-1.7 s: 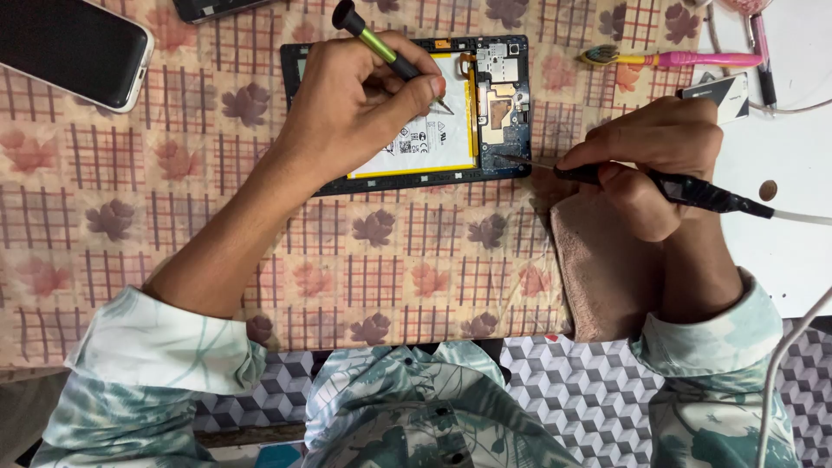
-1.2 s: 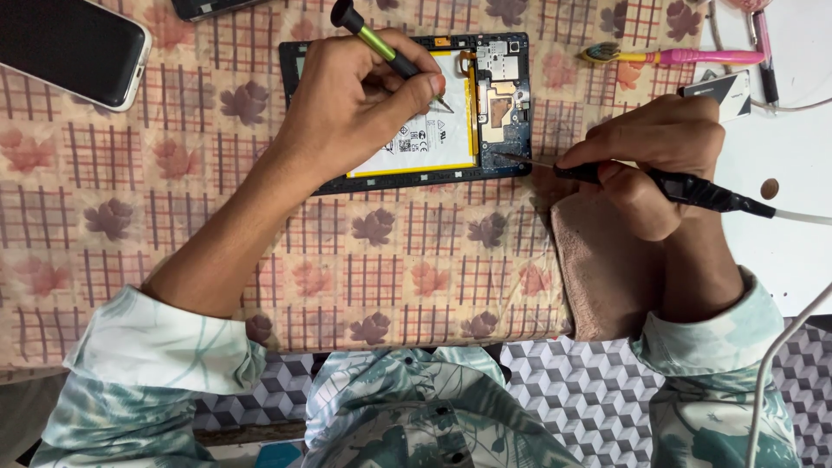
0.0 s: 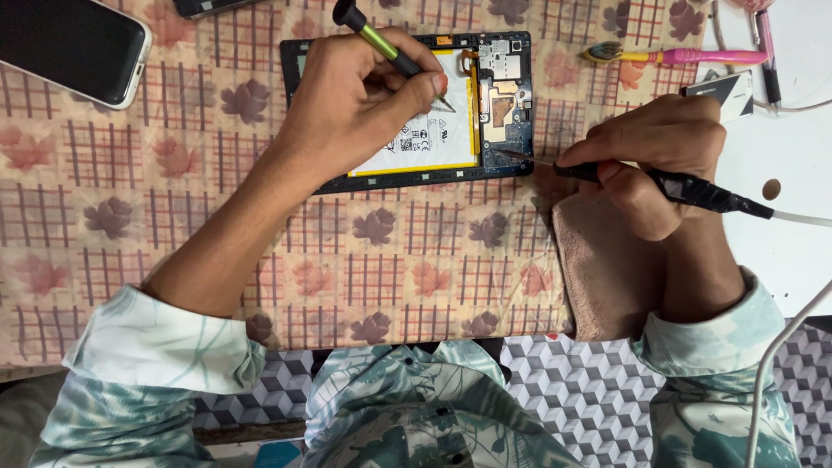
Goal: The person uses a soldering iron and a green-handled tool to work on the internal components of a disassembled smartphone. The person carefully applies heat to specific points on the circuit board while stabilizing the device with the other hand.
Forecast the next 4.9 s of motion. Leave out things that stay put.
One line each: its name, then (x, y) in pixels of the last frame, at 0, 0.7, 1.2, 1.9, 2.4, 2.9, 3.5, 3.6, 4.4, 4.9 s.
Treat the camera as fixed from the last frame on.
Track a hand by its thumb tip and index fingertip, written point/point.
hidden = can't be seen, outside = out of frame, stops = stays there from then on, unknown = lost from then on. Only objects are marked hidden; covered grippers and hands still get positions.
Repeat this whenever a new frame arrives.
green and black screwdriver: (393, 55) (394, 54) (392, 52) (392, 54) (391, 54) (393, 55) (392, 54) (393, 53) (397, 64) (398, 79)
left hand: (434, 84)/(435, 79) (435, 85)/(436, 80) (435, 85)/(433, 79) (435, 85)/(433, 80) (435, 84)/(433, 79) (434, 84)/(434, 79) (437, 83)/(435, 78) (435, 84)/(433, 79) (435, 94)/(435, 89) (432, 107)/(432, 101)
right hand: (620, 171)/(575, 148) (625, 169)/(580, 147) (624, 171)/(580, 150) (624, 168)/(580, 148) (624, 170)/(580, 148) (622, 171)/(576, 147) (626, 166)/(580, 147) (628, 169)/(581, 147) (621, 176)/(582, 158) (603, 168)/(576, 172)

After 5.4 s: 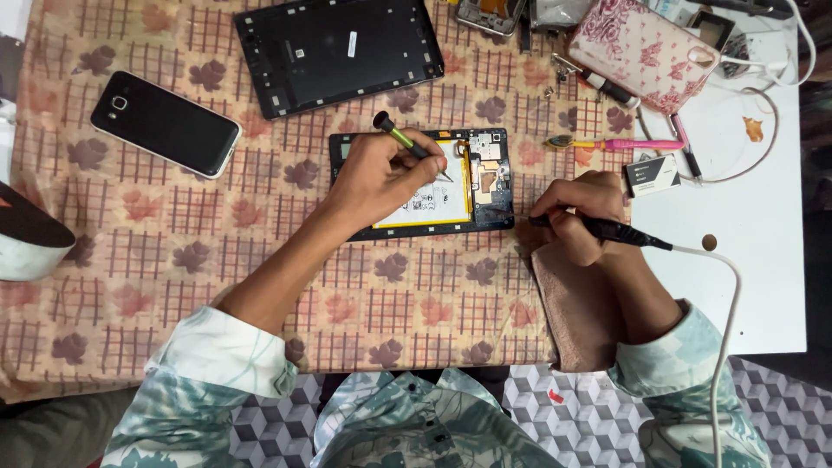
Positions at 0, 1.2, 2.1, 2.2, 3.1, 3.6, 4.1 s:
green and black screwdriver: (411, 146) (411, 138) (406, 125) stops
black soldering iron with white cord: (591, 226) (608, 222) (608, 214) (606, 212) (607, 217) (623, 184) (625, 183)
left hand: (438, 166)/(437, 161) (441, 155)/(438, 151) (437, 146)/(435, 140) stops
right hand: (566, 214)/(546, 214) (572, 206)/(553, 204) (577, 204)/(558, 198) (581, 198)/(559, 194) (575, 206)/(555, 197) (592, 155)/(572, 157) (627, 157)/(570, 173)

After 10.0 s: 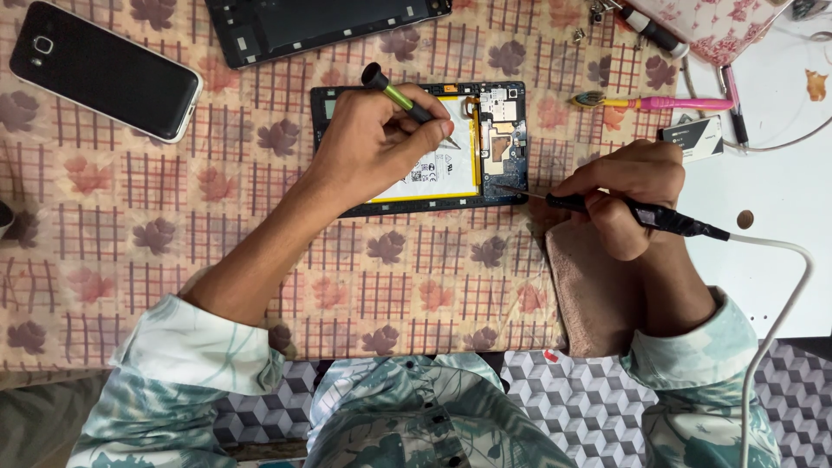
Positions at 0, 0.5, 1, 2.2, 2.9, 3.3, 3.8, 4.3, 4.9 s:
right hand: (605, 200)/(567, 185) (606, 199)/(568, 185) (580, 199)/(568, 192) (594, 195)/(567, 190) stops

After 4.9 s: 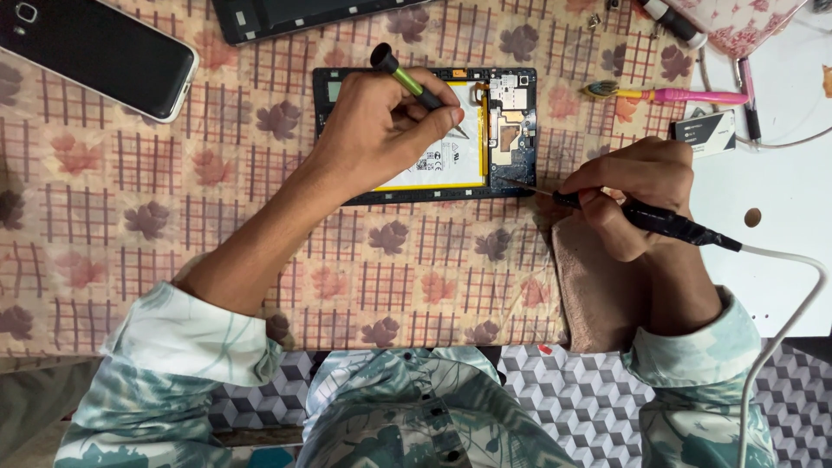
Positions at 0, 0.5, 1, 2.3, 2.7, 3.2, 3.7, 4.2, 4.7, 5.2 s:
black soldering iron with white cord: (634, 212) (632, 213) (629, 212) (630, 215) (632, 216) (631, 215) (631, 213) (631, 204) (616, 215) (646, 205)
right hand: (604, 194)/(574, 183) (604, 195)/(575, 184) (602, 194)/(573, 183) (600, 195)/(572, 185) (601, 196)/(574, 185) (600, 196)/(574, 185) (559, 207)/(566, 191) (562, 181)/(572, 188) (593, 257)/(542, 187) (653, 181)/(567, 179)

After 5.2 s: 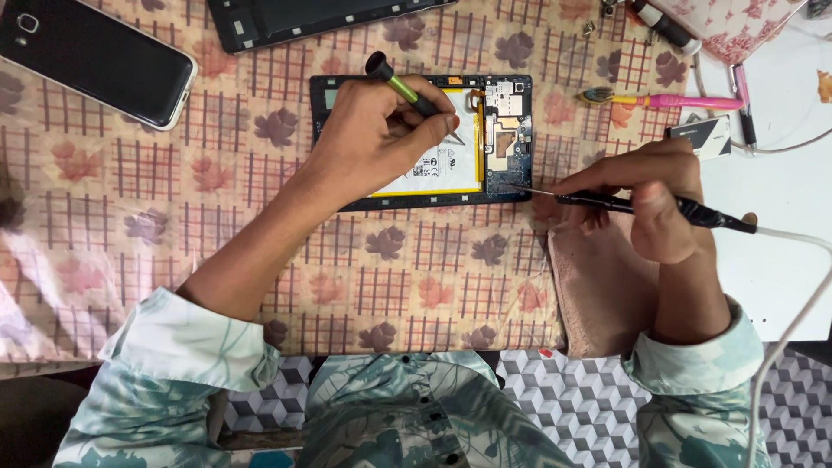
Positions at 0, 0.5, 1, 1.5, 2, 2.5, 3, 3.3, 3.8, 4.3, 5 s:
right hand: (647, 184)/(565, 182) (619, 199)/(567, 184) (620, 202)/(568, 183) (615, 193)/(567, 182) stops

